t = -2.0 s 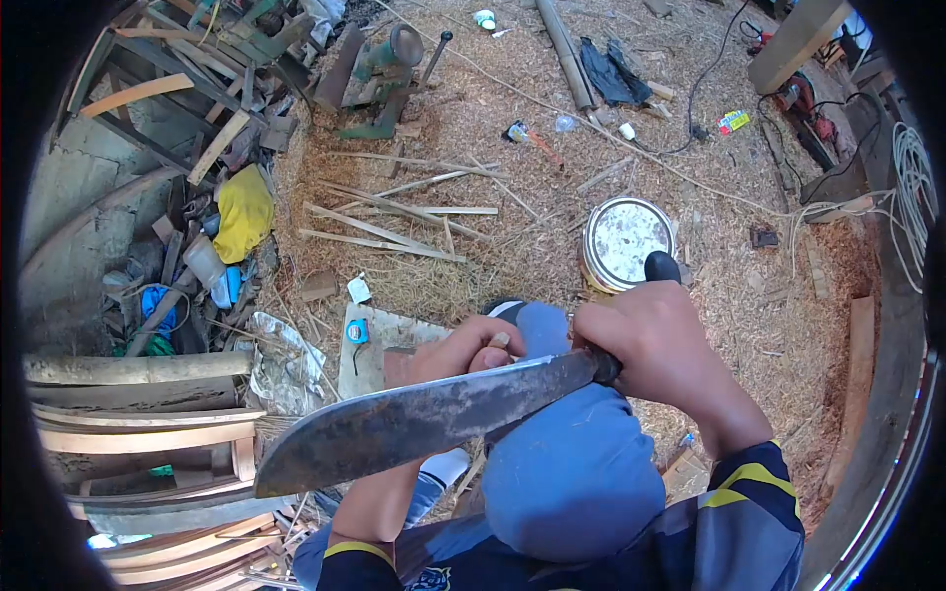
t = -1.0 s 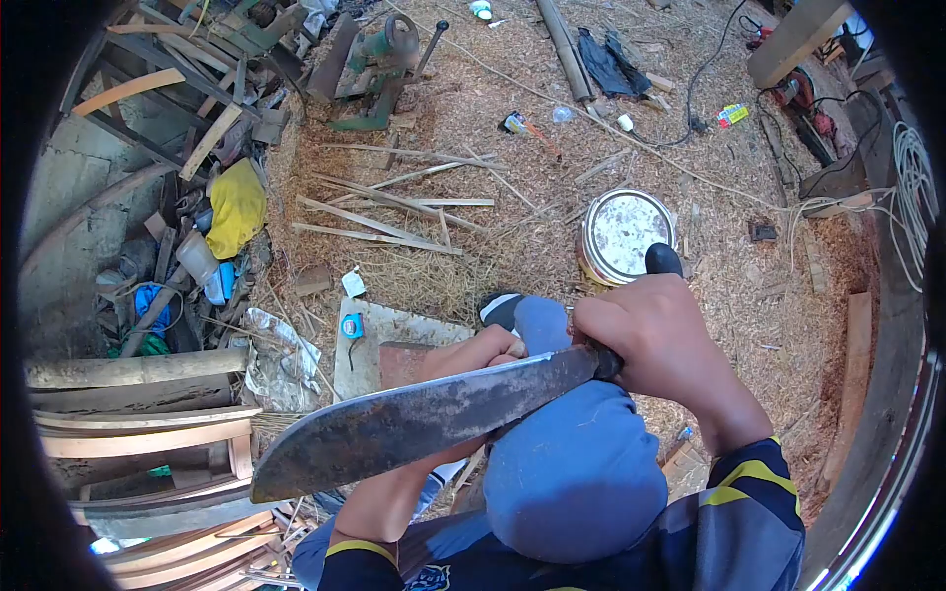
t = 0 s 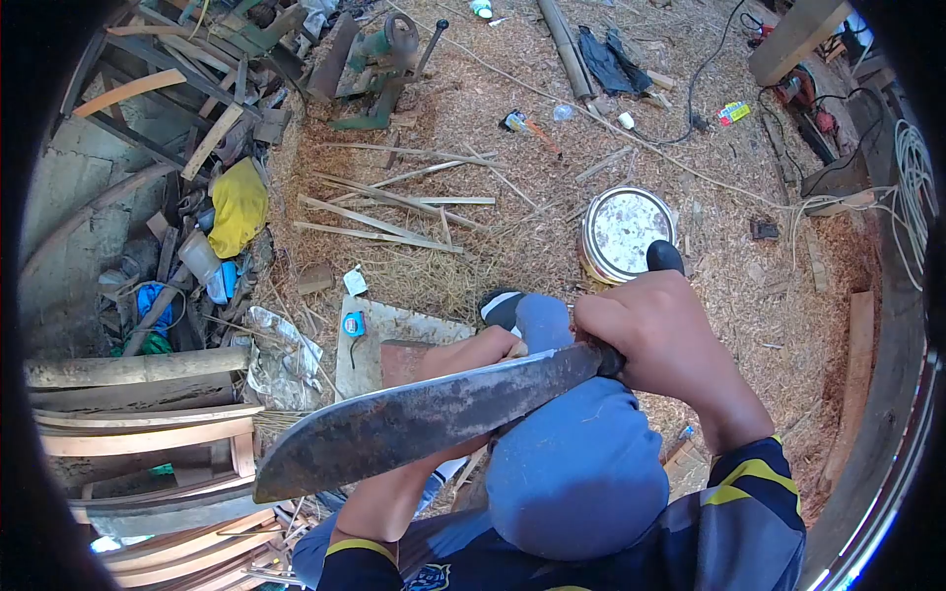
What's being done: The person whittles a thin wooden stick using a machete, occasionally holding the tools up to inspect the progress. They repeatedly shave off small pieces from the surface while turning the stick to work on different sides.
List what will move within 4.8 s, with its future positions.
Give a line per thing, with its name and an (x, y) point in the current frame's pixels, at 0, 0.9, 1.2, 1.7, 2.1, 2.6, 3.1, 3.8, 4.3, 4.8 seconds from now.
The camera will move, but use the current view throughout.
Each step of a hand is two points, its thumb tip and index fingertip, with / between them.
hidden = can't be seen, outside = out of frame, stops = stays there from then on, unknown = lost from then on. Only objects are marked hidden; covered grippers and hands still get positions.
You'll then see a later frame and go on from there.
machete with black handle: (482, 400) (479, 389) (468, 407) (461, 403) (464, 423) (520, 324) (463, 407) (466, 429) (497, 341) (471, 417)
thin wooden stick: (516, 350) (500, 350) (495, 349) (489, 359) (491, 377) (493, 364) (495, 350) (489, 384) (498, 370) (508, 355)
left hand: (529, 378)/(512, 362) (486, 338)/(485, 345) (507, 350)/(501, 359) (509, 390)/(491, 370) (508, 387)/(487, 380) (369, 398)/(374, 401) (504, 357)/(490, 374) (504, 386)/(486, 383) (370, 388)/(378, 375) (524, 367)/(514, 351)
right hand: (595, 345)/(593, 329) (607, 358)/(604, 336) (584, 351)/(581, 337) (577, 351)/(571, 335) (576, 350)/(580, 338) (643, 347)/(651, 333) (583, 357)/(581, 343) (577, 356)/(582, 347) (623, 342)/(626, 329) (586, 354)/(585, 343)

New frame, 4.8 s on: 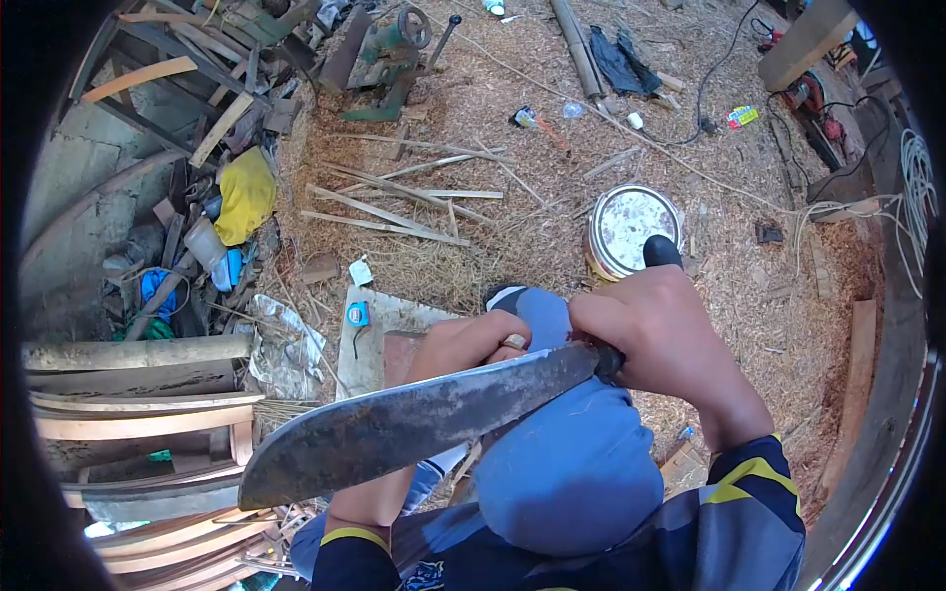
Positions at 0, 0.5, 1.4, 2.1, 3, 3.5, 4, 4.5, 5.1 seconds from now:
machete with black handle: (476, 402) (480, 407) (487, 395) (479, 409) (483, 388) (486, 404) (506, 371) (484, 396) (485, 408)
left hand: (530, 353)/(520, 338) (538, 370)/(512, 361) (527, 329)/(517, 330) (536, 364)/(518, 355) (530, 342)/(523, 331) (539, 360)/(513, 353) (440, 379)/(445, 372) (534, 342)/(526, 346) (541, 357)/(529, 354)
right hand: (592, 343)/(591, 331) (596, 341)/(597, 329) (605, 340)/(608, 329) (596, 342)/(597, 327) (603, 338)/(597, 321) (603, 340)/(603, 323) (634, 343)/(644, 328) (600, 338)/(598, 320) (597, 337)/(601, 323)

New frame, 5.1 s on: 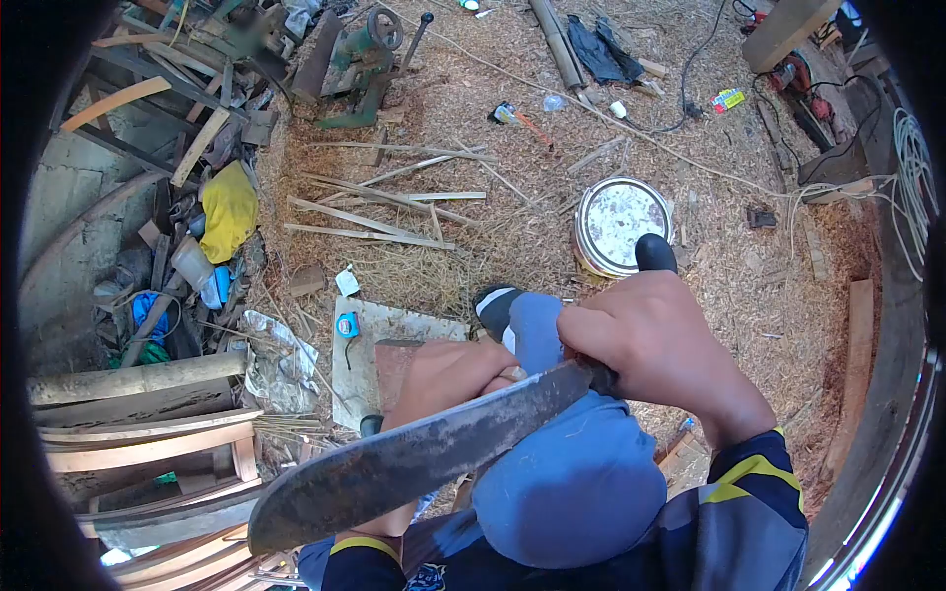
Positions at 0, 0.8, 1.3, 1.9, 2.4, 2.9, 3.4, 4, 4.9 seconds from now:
machete with black handle: (470, 433) (468, 408) (467, 407) (474, 433) (473, 403) (474, 408) (474, 408) (477, 406) (498, 366)
thin wooden stick: (513, 374) (491, 341) (504, 357) (505, 379) (455, 342) (502, 351) (505, 359) stops
left hand: (524, 381)/(512, 375) (497, 353)/(495, 340) (523, 379)/(507, 358) (528, 382)/(506, 378) (461, 354)/(471, 338) (506, 356)/(508, 353) (514, 359)/(506, 366) (515, 374)/(515, 358) (413, 385)/(408, 383)
right hand: (584, 352)/(588, 339) (591, 352)/(585, 337) (589, 351)/(584, 336) (589, 357)/(596, 344) (606, 352)/(602, 335) (590, 341)/(589, 327) (588, 346)/(592, 331) (594, 343)/(592, 327) (623, 344)/(625, 329)

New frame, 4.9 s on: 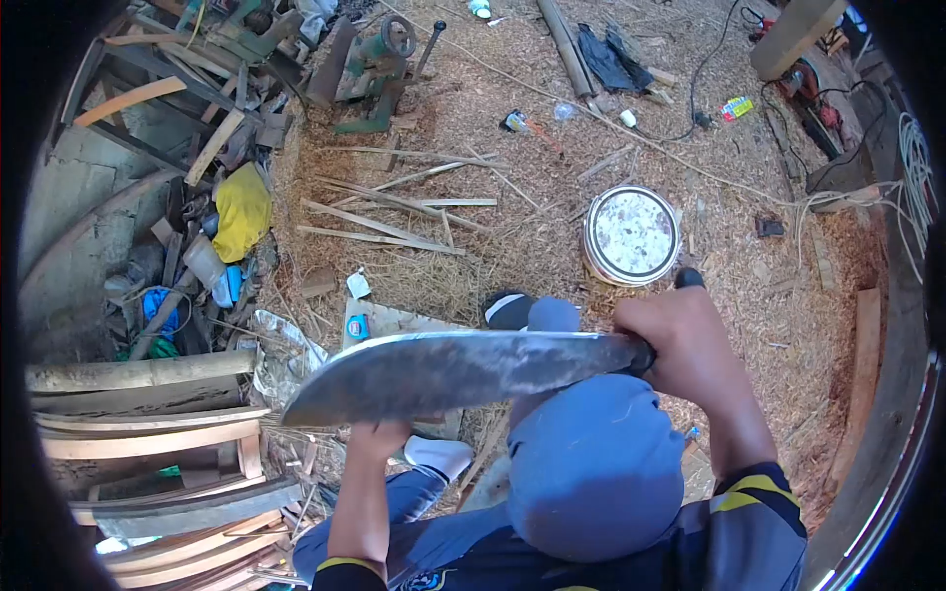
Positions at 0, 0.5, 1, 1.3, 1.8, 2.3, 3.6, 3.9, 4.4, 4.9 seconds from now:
machete with black handle: (503, 366) (476, 415) (476, 416) (478, 423) (489, 424) (514, 194) (330, 524) (329, 535) (329, 516) (370, 430)
thin wooden stick: (509, 358) (507, 358) (511, 364) (512, 370) (430, 384) (347, 394) (323, 562) (327, 568) (289, 538) (319, 440)
left hand: (420, 384)/(415, 383) (513, 359)/(510, 360) (520, 367)/(519, 360) (530, 378)/(513, 370) (512, 404)/(496, 393) (321, 376)/(346, 372) (242, 543)/(237, 522) (240, 549)/(235, 521) (292, 542)/(283, 524) (332, 443)/(327, 439)
right hand: (625, 347)/(627, 333) (595, 355)/(594, 339) (593, 350)/(592, 336) (593, 350)/(596, 336) (606, 350)/(614, 336) (626, 324)/(657, 313) (411, 575)/(417, 568) (406, 585)/(413, 571) (403, 566)/(415, 551) (422, 487)/(435, 477)

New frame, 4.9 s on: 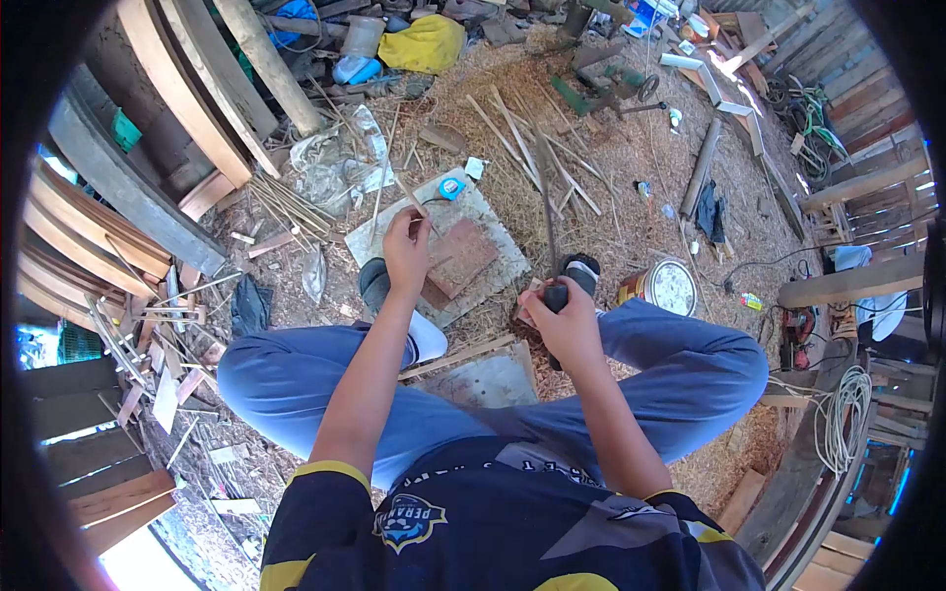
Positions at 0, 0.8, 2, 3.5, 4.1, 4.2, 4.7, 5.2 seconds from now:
machete with black handle: (550, 222) (437, 237) (473, 255) (489, 268) (580, 192) (613, 176) (751, 173) (872, 181)
thin wooden stick: (418, 207) (415, 227) (400, 233) (406, 235) (414, 214) (438, 210) (567, 234) (750, 303)
left hand: (429, 219)/(423, 214) (419, 224)/(412, 228) (407, 228)/(399, 235) (415, 231)/(409, 234) (384, 215)/(372, 219) (397, 213)/(385, 216) (523, 305)/(520, 328) (719, 316)/(706, 319)
right hand: (527, 295)/(539, 297) (460, 258)/(469, 283) (491, 274)/(505, 296) (508, 283)/(524, 302) (562, 216)/(556, 244) (584, 200)/(577, 226) (703, 219)/(693, 222) (813, 281)/(801, 272)

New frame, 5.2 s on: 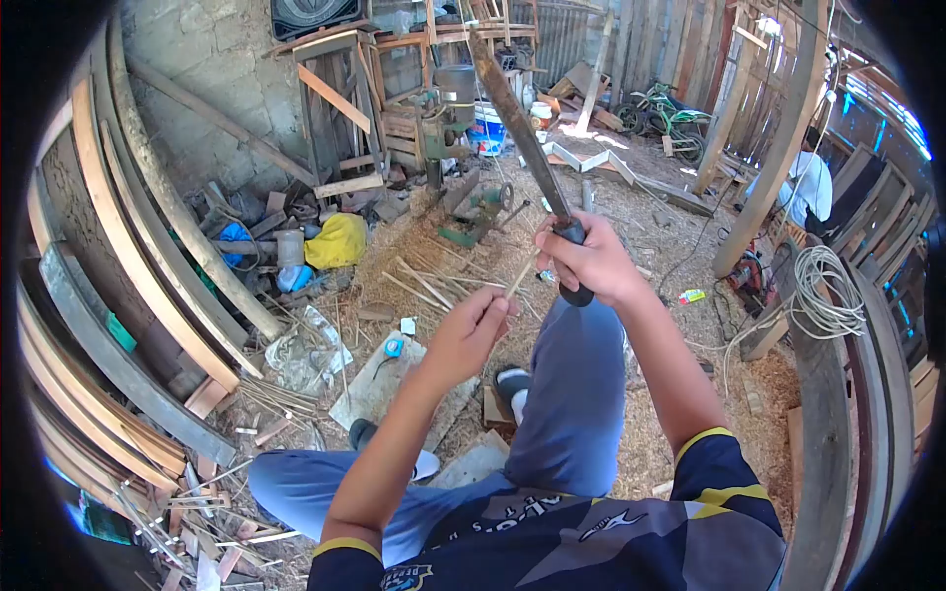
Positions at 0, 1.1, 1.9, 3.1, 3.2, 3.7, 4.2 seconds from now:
machete with black handle: (534, 155) (522, 267) (512, 288) (537, 287) (527, 289) (523, 287) (533, 290)
thin wooden stick: (517, 281) (516, 274) (526, 283) (490, 311) (503, 309) (539, 286) (515, 319)
left hand: (504, 300)/(512, 309) (518, 266)/(523, 291) (515, 297)/(520, 305) (484, 320)/(485, 332) (499, 309)/(499, 321) (524, 301)/(526, 303) (510, 319)/(510, 328)
right hand: (538, 238)/(539, 240) (561, 278)/(565, 283) (558, 293)/(574, 303) (586, 296)/(599, 306) (580, 294)/(595, 304) (569, 286)/(585, 292) (587, 292)/(601, 297)

